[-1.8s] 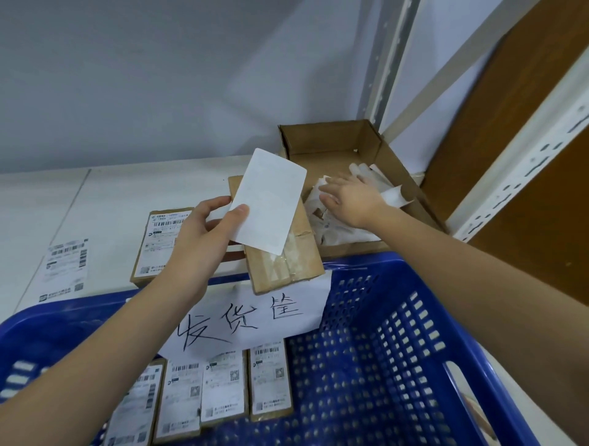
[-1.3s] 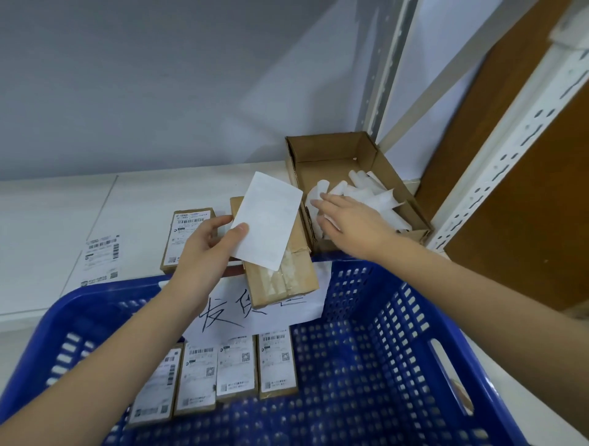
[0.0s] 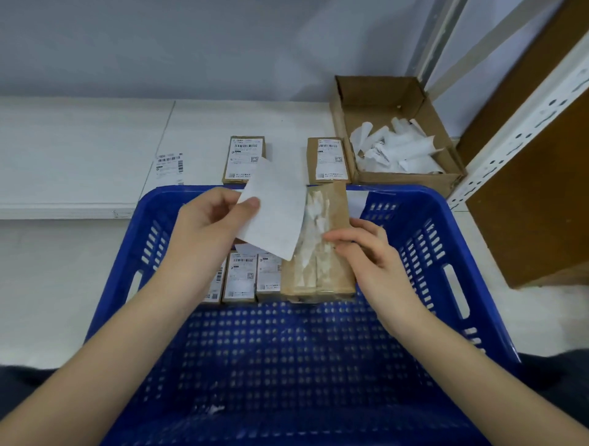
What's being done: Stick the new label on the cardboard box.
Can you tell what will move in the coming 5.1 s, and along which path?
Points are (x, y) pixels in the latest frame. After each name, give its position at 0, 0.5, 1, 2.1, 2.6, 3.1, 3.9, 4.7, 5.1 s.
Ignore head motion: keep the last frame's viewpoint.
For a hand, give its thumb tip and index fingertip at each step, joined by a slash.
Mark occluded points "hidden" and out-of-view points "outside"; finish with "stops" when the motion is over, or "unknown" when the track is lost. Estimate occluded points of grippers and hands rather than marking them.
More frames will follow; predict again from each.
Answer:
white shipping label: (272, 208) (311, 193) (323, 207) (322, 208) (305, 220) (301, 235) (304, 241) (307, 249) (307, 253)
small taped cardboard box: (317, 241) (330, 247) (329, 232) (352, 235) (316, 234) (302, 239) (303, 242) (307, 249) (307, 254)
left hand: (254, 197)/(256, 204) (279, 204)/(286, 244) (335, 243)/(321, 258) (307, 199)/(301, 209) (285, 224)/(293, 232) (283, 235)/(287, 243) (287, 242)/(286, 248) (292, 246)/(289, 255) (291, 247)/(288, 253)
right hand: (335, 240)/(320, 240) (334, 233)/(319, 228) (341, 220)/(336, 219) (349, 220)/(346, 199) (325, 247)/(335, 214) (328, 249)/(325, 256) (326, 252)/(335, 265) (326, 259)/(357, 272) (312, 289)/(359, 187)

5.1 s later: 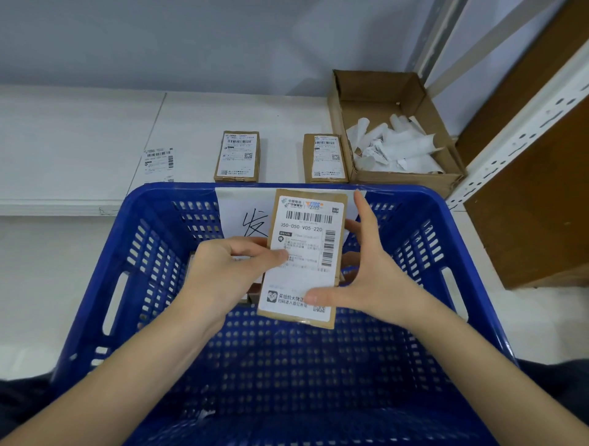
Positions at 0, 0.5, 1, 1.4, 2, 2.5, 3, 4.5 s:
white shipping label: (302, 258) (317, 278) (301, 258) (301, 248) (293, 259) (291, 266) (319, 242) (155, 115)
small taped cardboard box: (302, 259) (317, 279) (301, 259) (301, 249) (293, 261) (291, 269) (320, 244) (155, 122)
left hand: (285, 251)/(281, 258) (297, 273)/(298, 277) (281, 252)/(279, 254) (283, 245)/(278, 251) (266, 243)/(258, 216) (300, 249)/(283, 197) (319, 310)/(325, 253) (196, 146)/(152, 120)
right hand: (306, 297)/(358, 189) (343, 226)/(347, 221) (312, 309)/(340, 196) (326, 240)/(337, 198) (317, 250)/(327, 215) (312, 255)/(319, 221) (342, 231)/(344, 208) (216, 153)/(240, 141)

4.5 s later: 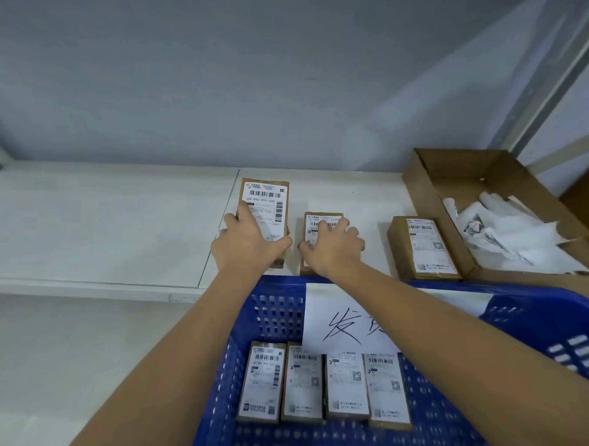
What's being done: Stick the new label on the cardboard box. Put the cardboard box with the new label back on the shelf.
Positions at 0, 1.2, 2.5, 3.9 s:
white shipping label: (263, 211) (396, 342) (438, 378) (429, 391)
small taped cardboard box: (263, 219) (395, 344) (437, 382) (429, 392)
small labeled cardboard box: (323, 239) (475, 347) (472, 384) (468, 395)
left hand: (288, 234)/(243, 207) (426, 384)/(363, 316) (462, 405)/(412, 367) (409, 309)/(383, 285)
right hand: (303, 239)/(325, 225) (454, 391)/(481, 330) (458, 406)/(473, 376) (468, 307)/(464, 286)

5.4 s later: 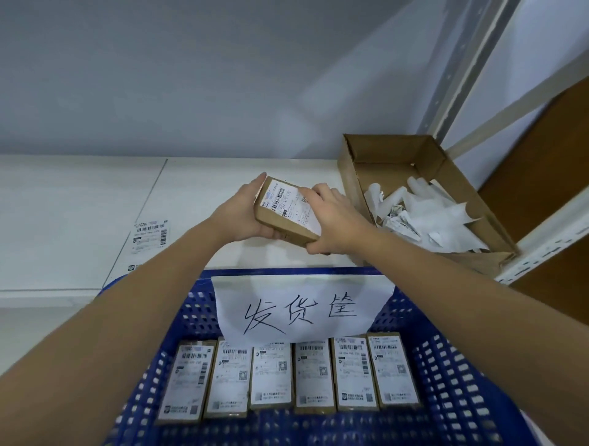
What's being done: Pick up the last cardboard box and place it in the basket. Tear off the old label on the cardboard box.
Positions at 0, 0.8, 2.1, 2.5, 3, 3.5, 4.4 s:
small brown cardboard box: (290, 212) (321, 359) (323, 424) (322, 419) (327, 406) (322, 399) (328, 414)
old white shipping label: (291, 205) (331, 363) (329, 409) (328, 409) (348, 391) (334, 384) (342, 392)
left hand: (281, 236)/(264, 175) outside/(277, 307) outside/(299, 402) outside/(293, 397) outside/(291, 389) outside/(281, 383) outside/(291, 389)
right hand: (302, 248)/(298, 186) outside/(336, 384) outside outside outside outside outside

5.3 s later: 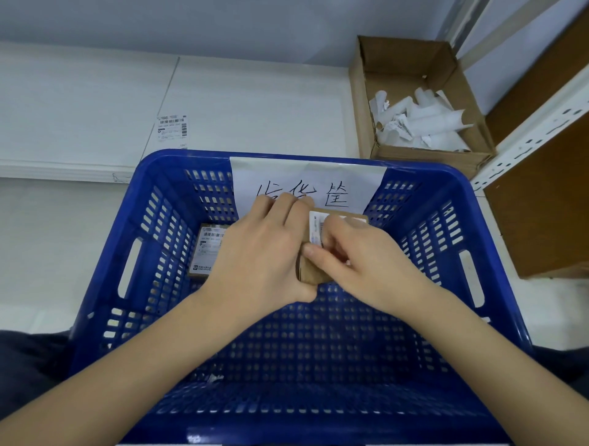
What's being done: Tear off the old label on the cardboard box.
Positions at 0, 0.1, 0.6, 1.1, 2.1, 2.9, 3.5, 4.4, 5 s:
small brown cardboard box: (320, 247) (321, 253) (322, 253) (320, 248) (329, 225) (321, 211) (324, 207) (319, 218) (316, 212)
old white shipping label: (327, 229) (324, 232) (334, 240) (330, 232) (342, 227) (346, 200) (350, 203) (341, 203) (344, 194)
left hand: (299, 298)/(294, 217) (300, 303)/(297, 223) (314, 299)/(314, 211) (309, 292)/(309, 212) (301, 257)/(301, 196) (318, 256)/(278, 183) (319, 246)/(278, 187) (308, 252)/(279, 197) (322, 251)/(277, 190)
right hand: (305, 248)/(332, 253) (300, 251)/(322, 258) (326, 239)/(338, 264) (316, 233)/(340, 248) (332, 207)/(341, 235) (352, 203)/(346, 235) (358, 197)/(338, 222) (317, 230)/(320, 232) (324, 220)/(319, 216)

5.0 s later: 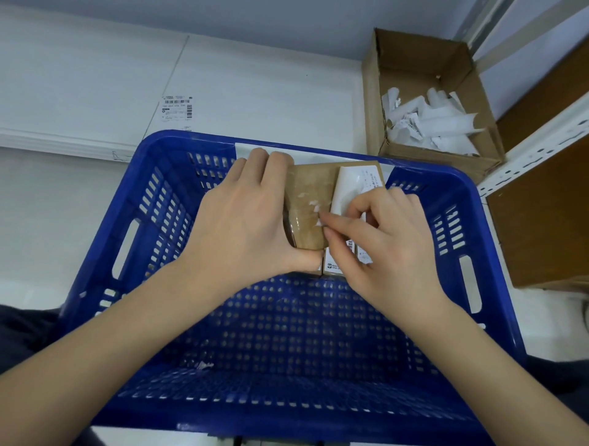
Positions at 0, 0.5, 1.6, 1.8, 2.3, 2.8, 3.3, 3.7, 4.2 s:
small brown cardboard box: (324, 204) (325, 213) (325, 230) (324, 229) (323, 242) (321, 232) (320, 235) (318, 233) (313, 236)
old white shipping label: (354, 189) (353, 196) (349, 217) (347, 213) (341, 206) (335, 209) (334, 208) (338, 208) (333, 199)
left hand: (328, 245)/(284, 179) (323, 258)/(290, 186) (318, 273)/(312, 185) (314, 274)/(309, 187) (326, 286)/(326, 204) (321, 275)/(315, 189) (327, 279)/(316, 197) (316, 278)/(309, 191) (317, 276)/(311, 198)
right hand: (332, 214)/(326, 209) (325, 222)/(325, 222) (325, 235)/(324, 220) (321, 233)/(322, 232) (351, 243)/(339, 246) (321, 239)/(315, 225) (327, 242)/(324, 243) (325, 234)/(324, 235) (339, 247)/(326, 241)

